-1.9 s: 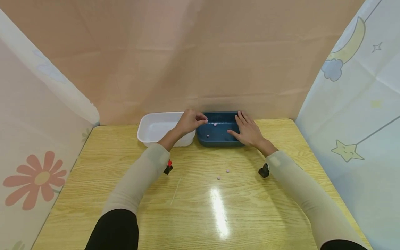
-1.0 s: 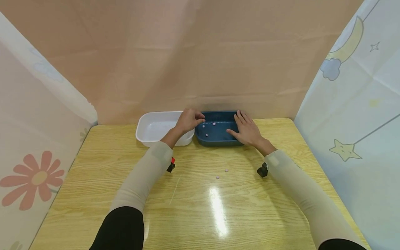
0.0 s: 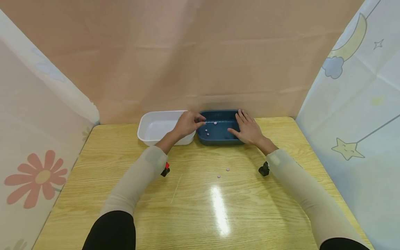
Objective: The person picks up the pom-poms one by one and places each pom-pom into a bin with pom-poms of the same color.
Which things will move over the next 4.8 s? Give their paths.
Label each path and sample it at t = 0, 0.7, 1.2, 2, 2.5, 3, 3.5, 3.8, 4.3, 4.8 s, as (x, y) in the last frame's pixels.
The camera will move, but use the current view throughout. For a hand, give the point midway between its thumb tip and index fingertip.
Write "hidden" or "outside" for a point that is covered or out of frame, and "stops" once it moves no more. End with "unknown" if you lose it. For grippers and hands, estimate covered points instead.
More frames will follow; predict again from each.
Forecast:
left hand: (208, 122) (211, 133) (214, 143) (218, 161) (220, 171) (223, 176) stops

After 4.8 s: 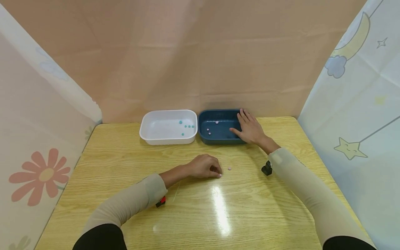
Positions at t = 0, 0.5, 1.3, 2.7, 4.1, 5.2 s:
small pink pom-pom: (221, 175) (219, 170) (219, 153) (208, 123) (206, 120) (216, 124)
left hand: (224, 178) (223, 172) (222, 156) (211, 125) (210, 120) (211, 124)

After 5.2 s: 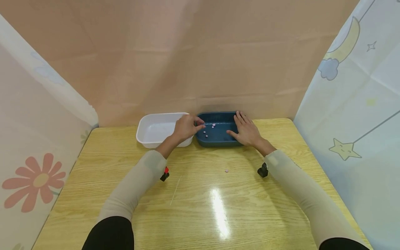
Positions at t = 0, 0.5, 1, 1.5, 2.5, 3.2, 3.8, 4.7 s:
left hand: (208, 126) (212, 131) (217, 140) (222, 150) (228, 166) (230, 173) (230, 174) (228, 166)

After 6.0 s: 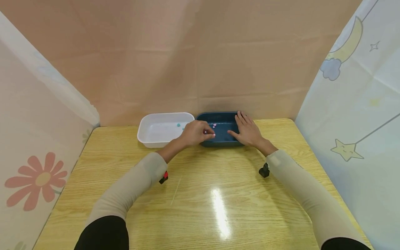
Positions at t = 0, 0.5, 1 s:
small pink pom-pom: (214, 135) (211, 126) (207, 120)
left hand: (218, 137) (214, 127) (210, 121)

